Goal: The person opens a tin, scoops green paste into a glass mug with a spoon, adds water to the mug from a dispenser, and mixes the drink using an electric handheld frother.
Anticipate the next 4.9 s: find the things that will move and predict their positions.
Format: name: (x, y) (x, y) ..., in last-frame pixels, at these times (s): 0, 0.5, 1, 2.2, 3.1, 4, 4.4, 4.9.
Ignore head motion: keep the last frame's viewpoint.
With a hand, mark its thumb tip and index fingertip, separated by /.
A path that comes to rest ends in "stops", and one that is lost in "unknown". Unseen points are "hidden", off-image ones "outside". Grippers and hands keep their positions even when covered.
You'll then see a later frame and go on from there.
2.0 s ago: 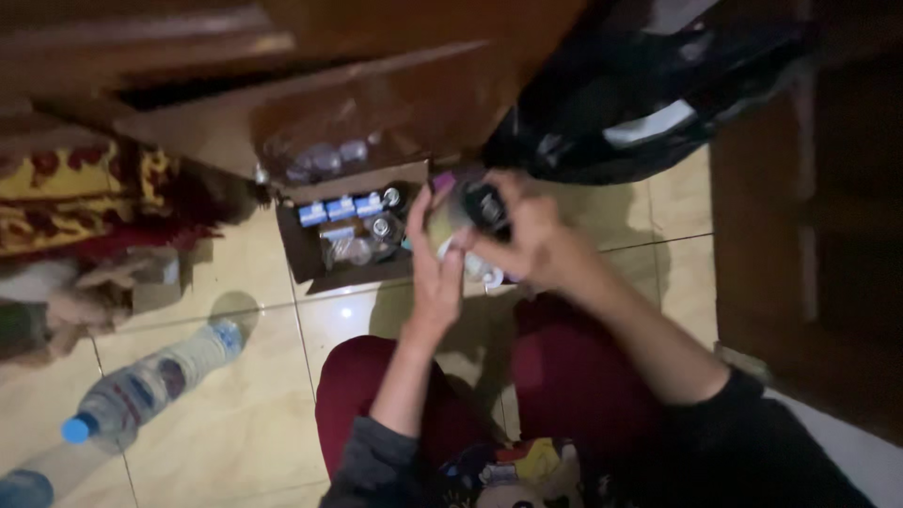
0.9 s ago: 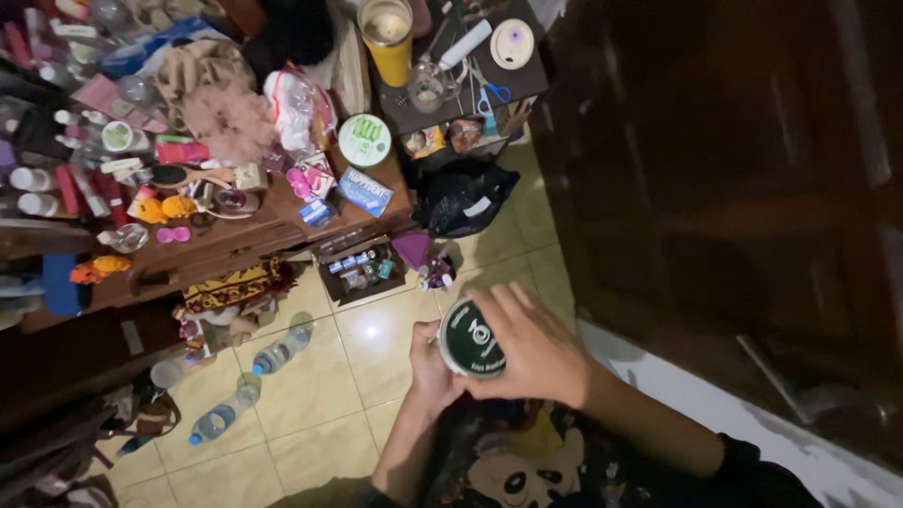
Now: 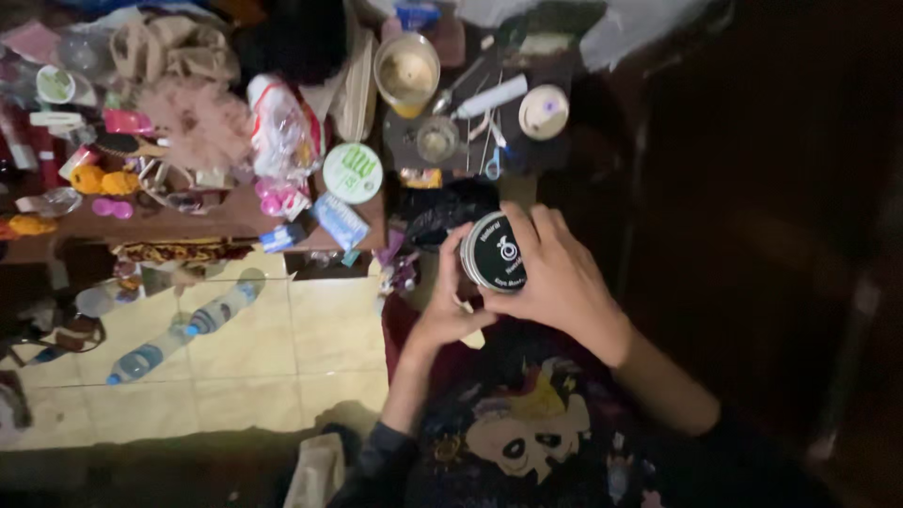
clear jar of green powder: (483, 261) (507, 247) (497, 220) (496, 226) (466, 209) (466, 214) (461, 209) (457, 211)
black-topped metal jar lid: (499, 254) (525, 202) (519, 148) (556, 157) (589, 163) (555, 70) stops
left hand: (497, 306)/(473, 225) (535, 270)/(496, 203) (515, 265)/(504, 181) (497, 266)/(495, 190) (493, 236)/(437, 183) (492, 239)/(429, 199) (487, 236)/(426, 194) (482, 239)/(420, 197)
right hand: (489, 295)/(508, 203) (531, 285)/(505, 201) (535, 244)/(484, 231) (549, 249)/(546, 206) (566, 209)/(612, 165) (472, 177)/(447, 162) (528, 97)/(529, 100) (515, 102)/(513, 111)

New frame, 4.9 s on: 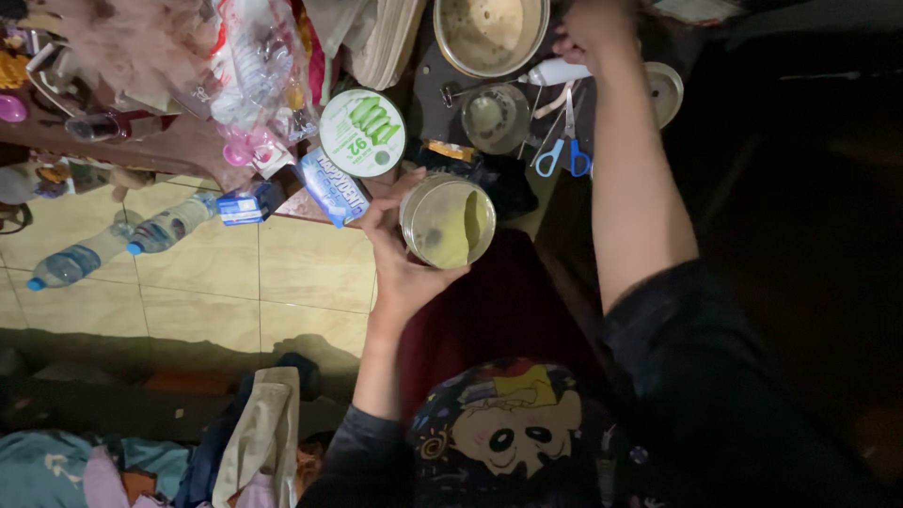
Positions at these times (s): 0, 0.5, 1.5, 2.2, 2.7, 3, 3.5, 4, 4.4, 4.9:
clear jar of green powder: (447, 222) (441, 209) (457, 217) (456, 205) (453, 198) (452, 196) (445, 189) (439, 186) (431, 182) (425, 185)
metal spoon: hidden hidden (514, 208) (512, 171) (510, 169) (513, 163) (510, 151) (536, 146) (560, 121) (539, 148)
left hand: (474, 260)/(398, 200) (471, 248)/(393, 177) (467, 268)/(422, 165) (467, 257)/(423, 157) (470, 250)/(419, 157) (472, 245)/(417, 155) (477, 226)/(405, 156) (467, 220)/(397, 158) (463, 220)/(383, 154) (458, 222)/(377, 158)
right hand: (569, 9)/(563, 25) (655, 92)/(644, 105) (545, 217)/(525, 203) (515, 142)/(508, 162) (513, 133)/(510, 161) (517, 127)/(513, 153) (518, 119)/(507, 143) (561, 109)/(542, 129) (594, 103)/(575, 111) (548, 175)/(548, 154)

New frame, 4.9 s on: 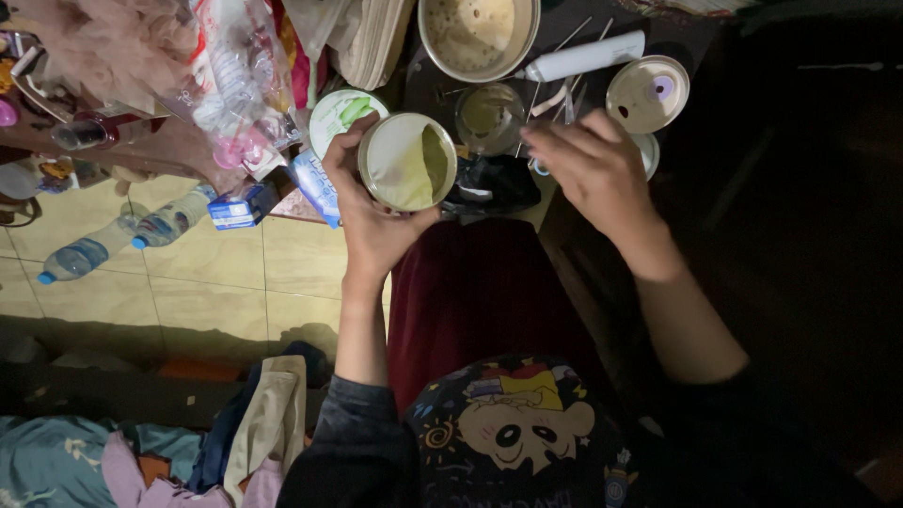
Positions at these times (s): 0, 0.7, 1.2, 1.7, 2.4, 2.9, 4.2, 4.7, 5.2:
clear jar of green powder: (406, 162) (428, 177) (428, 180) (432, 179) (431, 173) (415, 164) (417, 172) (421, 181) (428, 186)
metal spoon: (519, 130) (493, 164) (479, 174) (488, 151) (495, 142) (548, 110) (516, 164) (476, 175) (489, 166)
left hand: (440, 202)/(358, 134) (444, 225)/(386, 132) (441, 232)/(387, 127) (442, 228)/(397, 127) (447, 223)/(395, 122) (434, 208)/(375, 119) (435, 220)/(376, 124) (440, 228)/(381, 129) (442, 236)/(393, 131)
right hand: (528, 156)/(527, 135) (529, 199)/(513, 181) (509, 178)/(494, 168) (489, 125)/(484, 142) (504, 113)/(497, 132) (582, 68)/(569, 88) (560, 184)/(551, 166) (503, 202)/(486, 180) (499, 149)/(487, 152)

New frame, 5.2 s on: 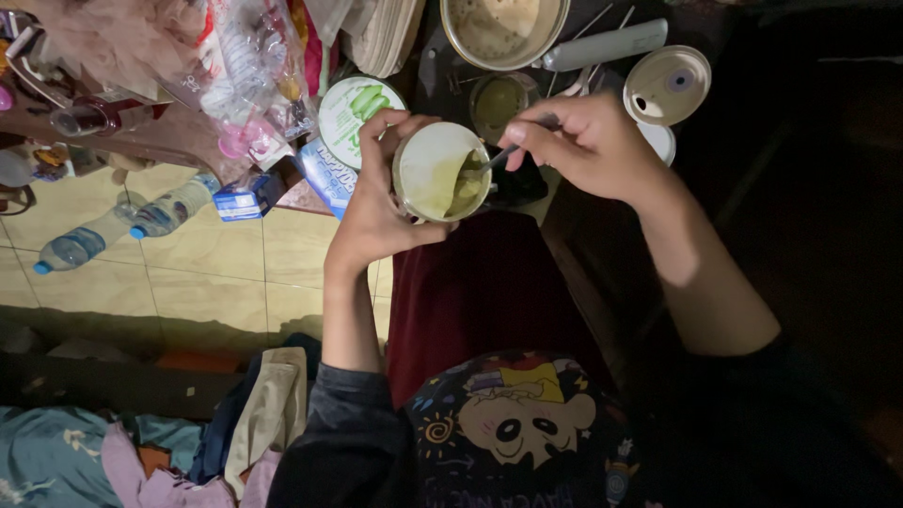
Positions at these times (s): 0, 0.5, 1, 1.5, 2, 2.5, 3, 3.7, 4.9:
clear jar of green powder: (440, 172) (445, 172) (442, 169) (419, 155) (421, 167) (405, 161) (415, 174) (409, 171) (428, 160)
metal spoon: (505, 152) (506, 148) (518, 139) (572, 102) (540, 128) (534, 125) (539, 120) (529, 132) (499, 150)
left hand: (454, 225)/(406, 114) (453, 227)/(412, 112) (452, 221)/(409, 113) (441, 203)/(381, 114) (456, 205)/(383, 129) (444, 191)/(357, 129) (455, 224)/(382, 135) (459, 207)/(371, 135) (458, 199)/(389, 126)
right hand: (517, 134)/(503, 137) (512, 120)/(504, 137) (530, 108)/(519, 126) (613, 77)/(600, 82) (534, 158)/(530, 140) (540, 156)/(537, 134) (541, 144)/(542, 121) (529, 158)/(522, 134) (515, 129)/(507, 127)

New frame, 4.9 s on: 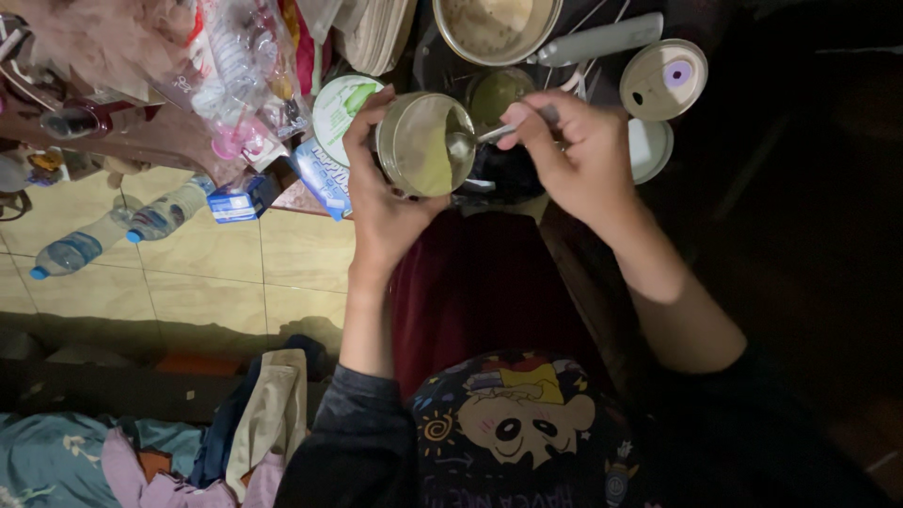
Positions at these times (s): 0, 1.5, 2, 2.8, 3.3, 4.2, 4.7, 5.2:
clear jar of green powder: (425, 144) (406, 135) (411, 160) (426, 152) (417, 151) (421, 154) (427, 163) (488, 187)
metal spoon: (497, 133) (529, 128) (520, 118) (546, 115) (538, 100) (609, 3) (572, 3) (550, 7)
left hand: (456, 184)/(383, 108) (447, 176)/(364, 104) (453, 213)/(385, 118) (454, 205)/(392, 110) (447, 203)/(386, 108) (449, 208)/(392, 113) (457, 214)/(403, 120) (500, 241)/(464, 136)
right hand: (513, 109)/(505, 109) (537, 155)/(538, 140) (525, 151)/(509, 138) (583, 143)/(587, 131) (541, 123)/(546, 106) (634, 20)/outside (593, 10)/outside (563, 16)/outside

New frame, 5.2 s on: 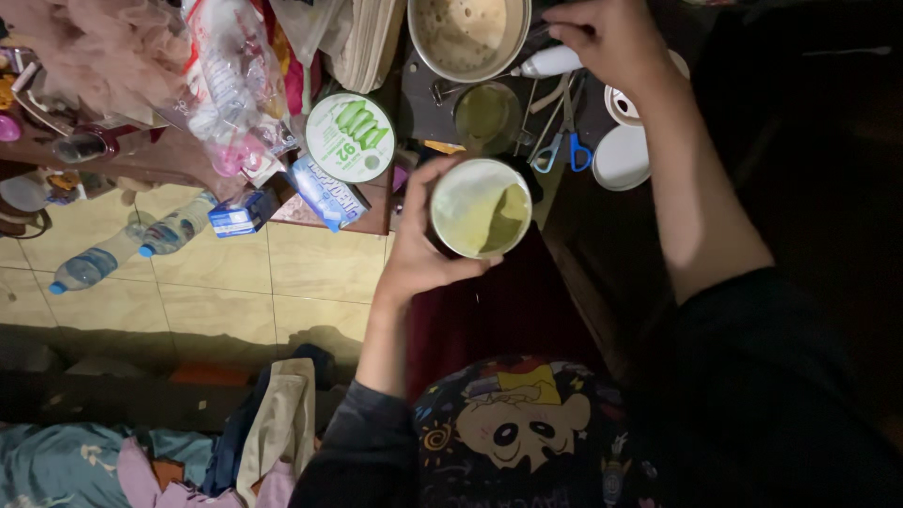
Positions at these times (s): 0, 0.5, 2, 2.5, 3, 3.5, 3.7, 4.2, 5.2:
clear jar of green powder: (480, 209) (490, 213) (513, 235) (493, 259) (433, 278) (346, 344) (308, 325) (297, 319) (308, 312)
black-topped metal jar lid: (624, 157) (624, 157) (543, 278) (496, 302) (430, 313) (321, 377) (271, 360) (322, 315) (300, 335)
metal spoon: (540, 25) hidden hidden (469, 43) hidden hidden hidden hidden hidden
left hand: (494, 261)/(454, 160) (502, 269)/(470, 162) (520, 281)/(506, 189) (516, 311)/(502, 207) (470, 313)/(433, 228) (378, 370)/(345, 300) (365, 359)/(307, 286) (335, 346)/(278, 301) (349, 336)/(278, 301)
right hand: (553, 34)/(550, 14) (546, 11)/outside (546, 312)/(543, 191) (515, 327)/(472, 237) (444, 339)/(465, 229) (385, 374)/(307, 315) (325, 364)/(267, 314) (336, 340)/(360, 270) (290, 327)/(306, 285)

